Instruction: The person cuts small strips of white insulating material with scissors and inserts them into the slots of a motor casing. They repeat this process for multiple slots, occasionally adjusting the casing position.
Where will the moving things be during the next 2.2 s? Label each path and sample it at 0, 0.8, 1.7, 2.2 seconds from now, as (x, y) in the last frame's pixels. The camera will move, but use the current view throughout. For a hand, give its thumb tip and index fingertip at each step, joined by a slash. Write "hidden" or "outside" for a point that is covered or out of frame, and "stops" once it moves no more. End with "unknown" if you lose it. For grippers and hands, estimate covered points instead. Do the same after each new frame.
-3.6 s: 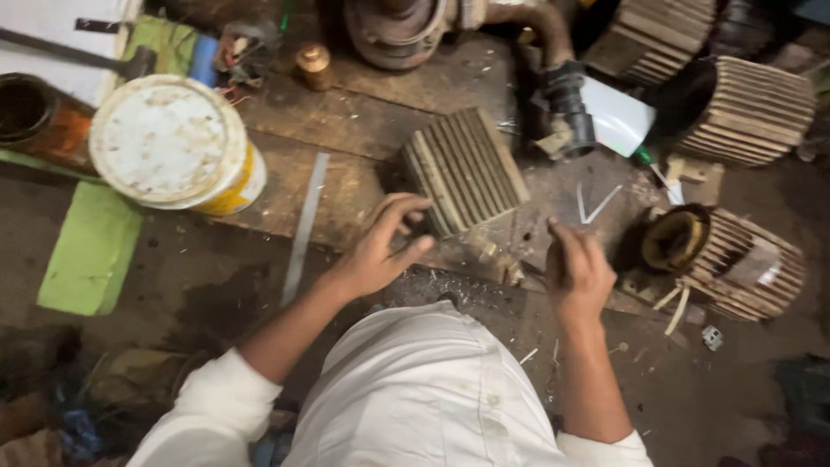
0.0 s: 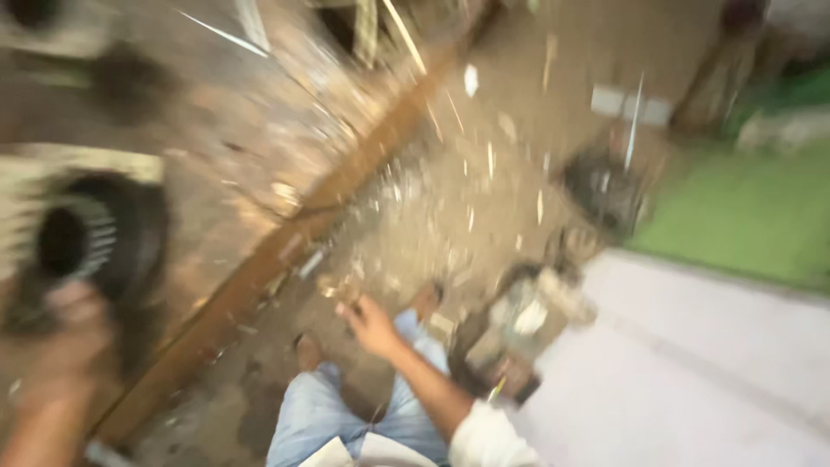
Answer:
brass-handled scissors: (335, 291) (26, 335) outside outside
right hand: (340, 305)/(347, 300) (260, 205)/(254, 181) (250, 119)/(244, 97) (305, 22)/(291, 9)

